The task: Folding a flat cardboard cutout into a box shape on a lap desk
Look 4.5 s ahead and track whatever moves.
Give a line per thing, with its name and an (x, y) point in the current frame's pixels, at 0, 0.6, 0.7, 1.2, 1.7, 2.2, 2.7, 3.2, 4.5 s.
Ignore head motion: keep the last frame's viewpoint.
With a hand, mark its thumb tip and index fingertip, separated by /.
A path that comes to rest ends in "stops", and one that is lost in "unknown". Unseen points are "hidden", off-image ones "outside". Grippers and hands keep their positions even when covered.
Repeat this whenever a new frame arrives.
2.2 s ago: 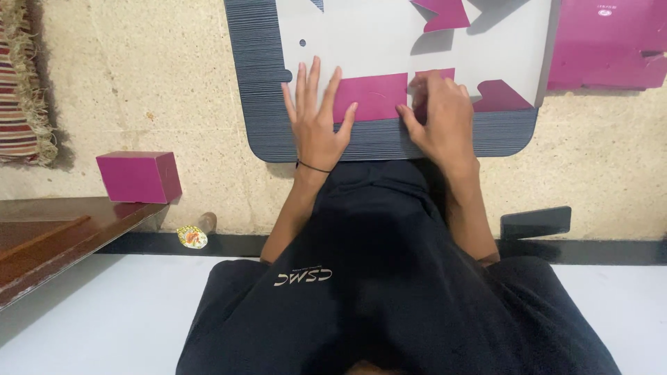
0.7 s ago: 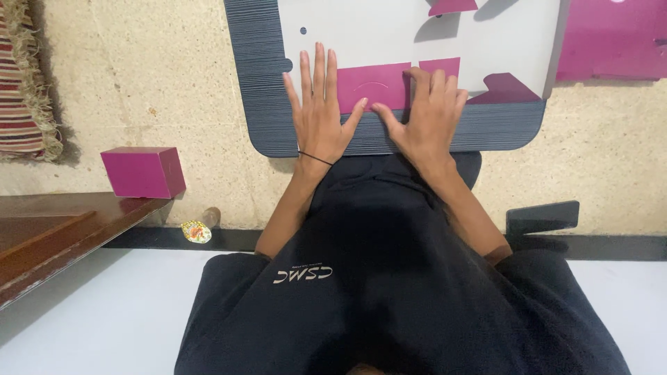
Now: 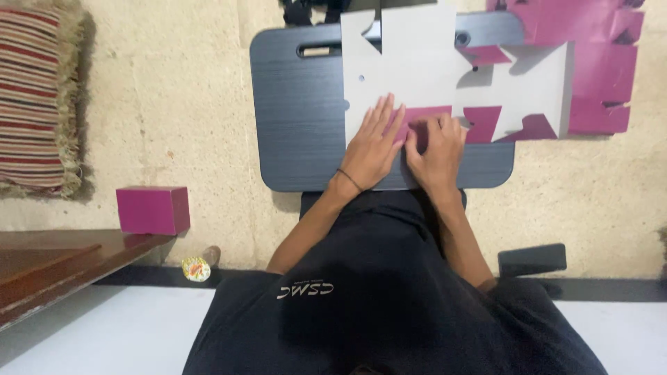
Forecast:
left hand: (403, 143)/(405, 107) (343, 182)/(367, 146) (340, 170)/(367, 142) (335, 135)/(357, 116) (339, 168)/(365, 130) (346, 156)/(363, 126) (335, 167)/(364, 123) (347, 178)/(365, 128) (279, 102)/(263, 109)
right hand: (411, 136)/(415, 125) (376, 139)/(376, 134) (376, 136)/(375, 131) (375, 131)/(377, 124) (381, 124)/(379, 118) (383, 125)/(380, 119) (383, 128)/(380, 122) stops

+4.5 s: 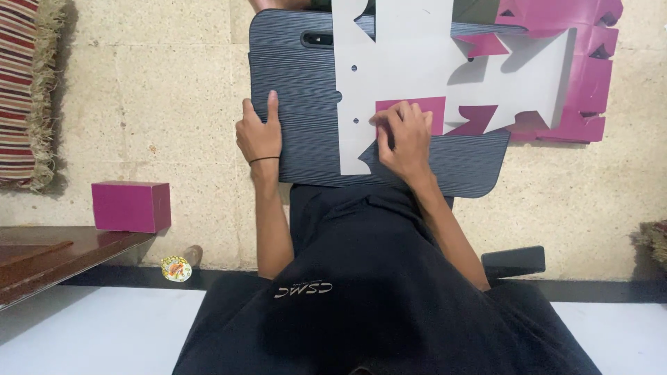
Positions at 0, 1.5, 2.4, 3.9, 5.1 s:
magenta and white cardboard cutout: (446, 73) (429, 70) (432, 72) (430, 91) (436, 87)
left hand: (275, 95)/(257, 103) (326, 168)/(346, 122) (350, 183)/(350, 119) (312, 139)/(343, 119) (339, 126)/(332, 143)
right hand: (380, 129)/(375, 124) (360, 136)/(361, 118) (362, 138)/(364, 119) (361, 141)/(363, 137) (358, 144)/(367, 144)

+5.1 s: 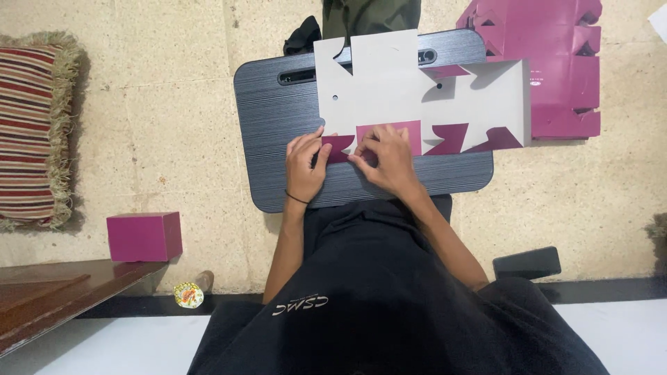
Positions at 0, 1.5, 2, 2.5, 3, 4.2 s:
left hand: (330, 144)/(325, 160) (338, 141)/(330, 122) (340, 158)/(332, 122) (334, 156)/(329, 124) (337, 153)/(331, 126) (343, 142)/(299, 79)

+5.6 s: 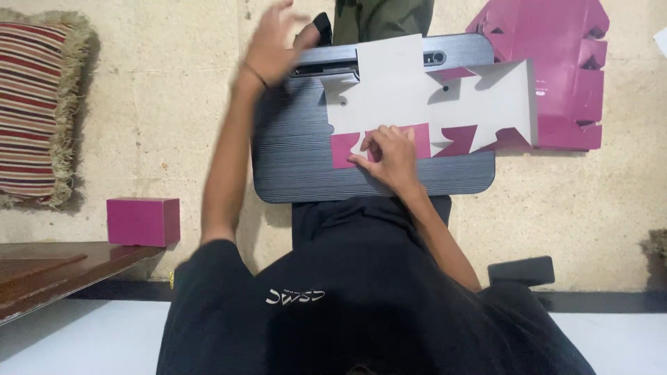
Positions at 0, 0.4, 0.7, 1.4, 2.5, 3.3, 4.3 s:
magenta and white cardboard cutout: (425, 102) (423, 99) (418, 98) (416, 98) (403, 94) (413, 96) (422, 98)
black strap with buckles: (318, 31) (318, 31) (304, 40) (156, 163) (106, 288) (133, 259) (147, 268)
left hand: (312, 34)/(310, 24) (246, 48)/(253, 36) (284, 58)/(305, 47) (164, 177)/(154, 178) (67, 300)/(68, 301) (14, 226)/outside (341, 96)/(346, 96)
right hand: (346, 159)/(366, 150) (343, 157)/(364, 148) (342, 158)/(364, 149) (344, 154)/(359, 147) (339, 146)/(355, 144) (341, 148)/(355, 144) (342, 152)/(362, 147)

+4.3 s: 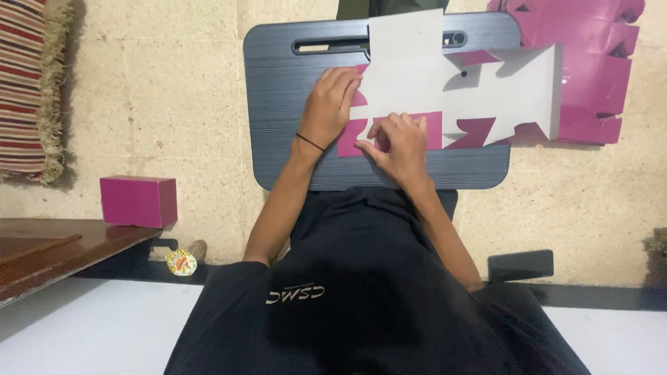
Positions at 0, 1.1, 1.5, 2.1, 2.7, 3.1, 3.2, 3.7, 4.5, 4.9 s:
magenta and white cardboard cutout: (444, 90) (442, 88) (447, 96) (447, 97) (442, 98) (442, 97) (442, 98) (432, 97) (433, 105) (424, 106)
left hand: (354, 84)/(360, 83) (341, 71)/(341, 82) (359, 75)/(347, 77) (364, 71)/(357, 71) (361, 67)/(336, 75) (348, 70)/(327, 73) (348, 69)/(327, 73) (342, 94)/(348, 49) (363, 100)/(366, 91) (357, 82)/(358, 91)
right hand: (353, 144)/(374, 139) (359, 147)/(374, 141) (359, 145)/(374, 140) (359, 135)/(375, 128) (358, 134)/(373, 129) (359, 132)/(373, 129) (359, 132)/(372, 130) (355, 146)/(360, 136) (354, 146)/(357, 135) (351, 155)/(353, 145)

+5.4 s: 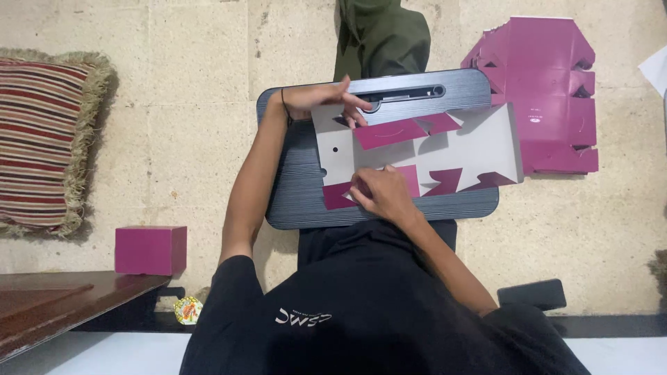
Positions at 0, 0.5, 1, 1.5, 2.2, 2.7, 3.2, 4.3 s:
magenta and white cardboard cutout: (416, 153) (419, 155) (331, 66) (311, 141) (307, 145) (307, 145) (312, 142) (336, 140)
left hand: (348, 77)/(372, 110) (373, 135)/(365, 138) (323, 117)/(309, 107) (356, 176)/(355, 168) (375, 170)/(377, 187) (376, 173)/(378, 193) (367, 170)/(371, 183) (372, 168)/(378, 181)
right hand: (353, 189)/(356, 184) (352, 192)/(355, 184) (412, 166)/(417, 171) (392, 165)/(384, 182) (390, 168)/(378, 192) (386, 170)/(380, 197) (384, 171)/(379, 197) (381, 171)/(376, 195)

